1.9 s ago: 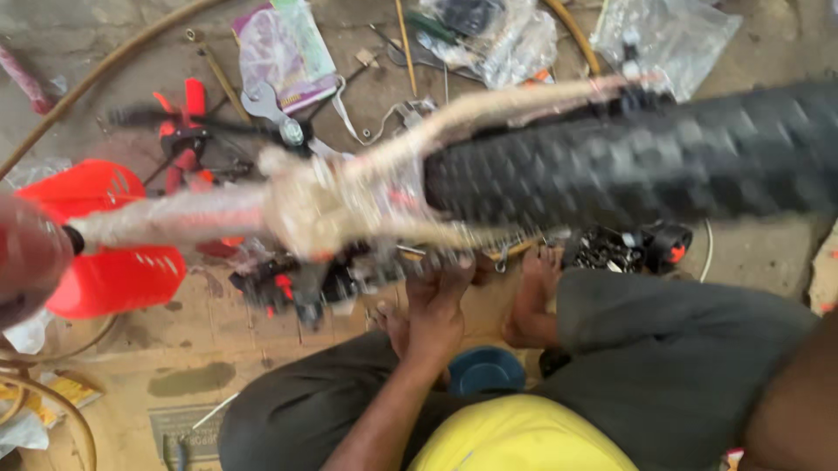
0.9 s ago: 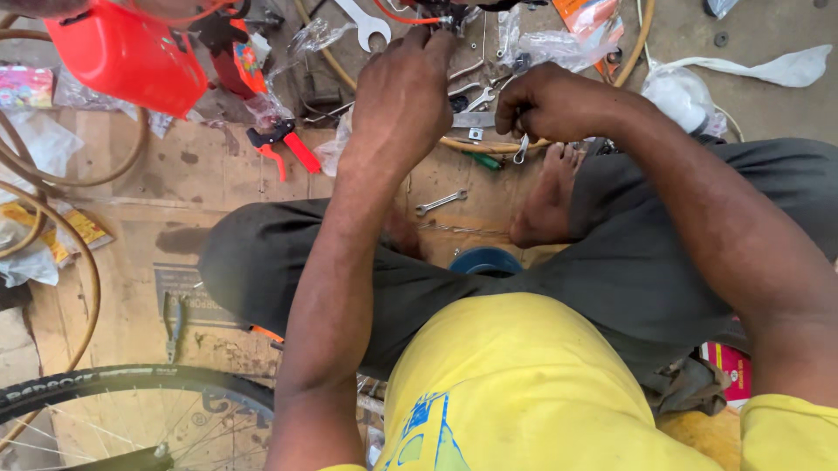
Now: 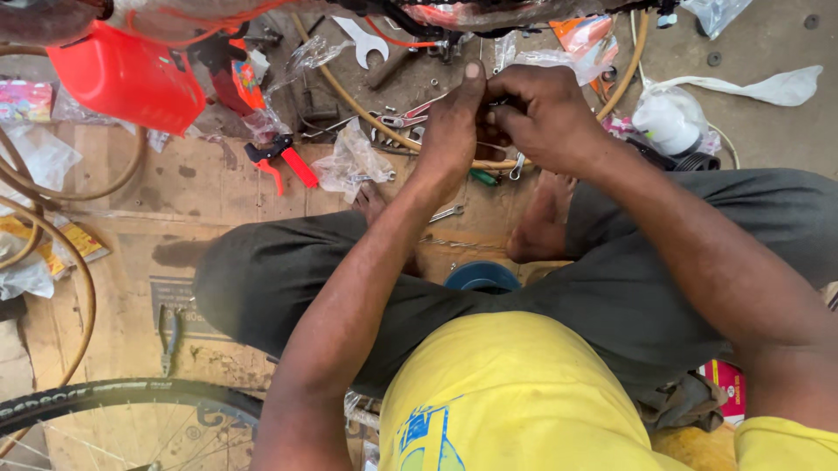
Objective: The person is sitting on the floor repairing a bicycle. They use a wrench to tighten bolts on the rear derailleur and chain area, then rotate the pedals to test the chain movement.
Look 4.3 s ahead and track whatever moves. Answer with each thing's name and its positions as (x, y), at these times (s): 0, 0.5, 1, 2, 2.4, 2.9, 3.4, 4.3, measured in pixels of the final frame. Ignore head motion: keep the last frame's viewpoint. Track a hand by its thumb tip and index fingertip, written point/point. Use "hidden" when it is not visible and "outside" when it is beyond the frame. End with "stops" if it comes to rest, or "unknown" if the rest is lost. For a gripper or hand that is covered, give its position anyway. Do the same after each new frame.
small steel open-ended wrench: (445, 213) (445, 213) (445, 213) (445, 213) (426, 219) (428, 187) hidden hidden
left hand: (471, 67)/(505, 97) (425, 67)/(437, 68) (453, 82)/(454, 82) (459, 77)/(467, 96) (425, 81)/(430, 85) (406, 67)/(409, 74) (408, 53)/(415, 53) (511, 96)/(514, 88)
right hand: (495, 112)/(485, 104) (493, 101)/(477, 93) (497, 122)/(484, 118) (458, 197)/(443, 186) (436, 238)/(430, 230) (443, 203)/(434, 196) (426, 194)/(421, 184) (515, 191)/(522, 182)

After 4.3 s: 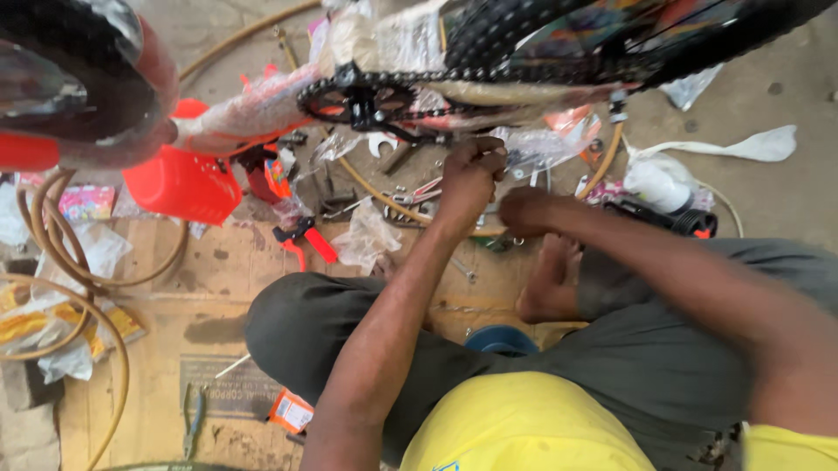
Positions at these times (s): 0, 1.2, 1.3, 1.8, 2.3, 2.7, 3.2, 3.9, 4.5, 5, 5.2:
small steel open-ended wrench: hidden hidden (832, 46) (518, 189) (496, 155) (512, 160) (567, 182) (531, 167) (525, 151) (525, 174) (523, 184)
left hand: (501, 156)/(504, 149) (491, 254)/(496, 265) (492, 271)/(491, 272) (419, 193)/(399, 200) (441, 247)/(434, 238) (452, 245)/(438, 235) (469, 240)/(448, 225) (451, 249)/(446, 238) (438, 251)/(435, 244) (446, 247)/(439, 233) (449, 244)/(436, 233)
right hand: (514, 235)/(520, 226) outside (776, 108)/(738, 92) (533, 217)/(512, 211) (518, 221)/(495, 212) (507, 223)/(485, 217) (509, 220)/(486, 212) (497, 230)/(476, 227) (502, 233)/(472, 226) (496, 230)/(476, 219) (494, 230)/(490, 226)

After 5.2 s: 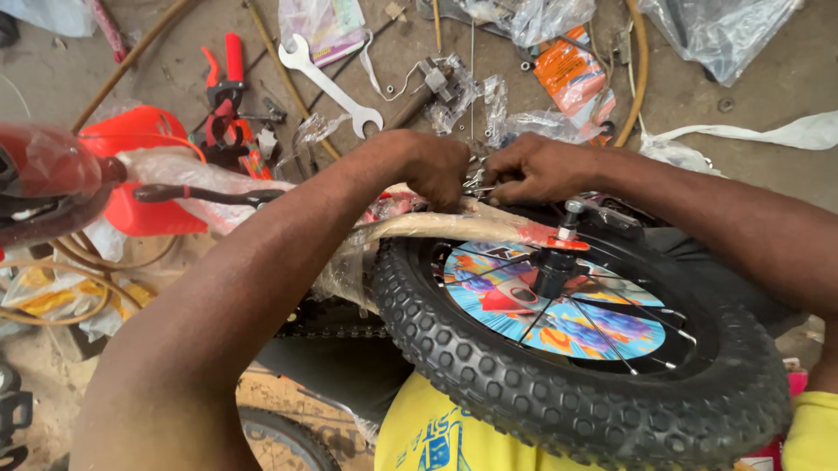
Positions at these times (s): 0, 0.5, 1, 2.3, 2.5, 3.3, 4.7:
small steel open-ended wrench: (487, 187) (507, 168) (529, 147) (550, 110) (551, 106) (540, 128) (496, 190)
left hand: (443, 215)/(432, 198) (451, 214)/(437, 197) (441, 226)/(437, 201) (444, 218)/(443, 200) (440, 219)/(439, 201) (440, 215)/(437, 198) (454, 212)/(455, 195)
right hand: (499, 200)/(497, 194) (492, 181)/(478, 175) (553, 151)/(532, 139) (557, 114)/(547, 84) (560, 110)/(554, 80) (544, 145)/(534, 94) (506, 200)/(489, 190)

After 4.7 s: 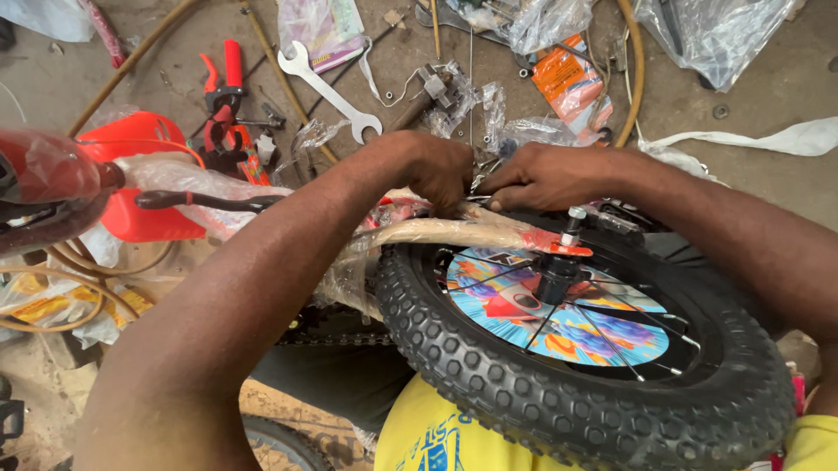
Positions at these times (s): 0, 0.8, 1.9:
small steel open-ended wrench: (481, 199) hidden (452, 186)
left hand: (442, 222)/(444, 207) (444, 225)/(461, 173) (440, 148)/(438, 145)
right hand: (490, 207)/(474, 199) (478, 163)/(463, 158) (461, 205)/(471, 195)

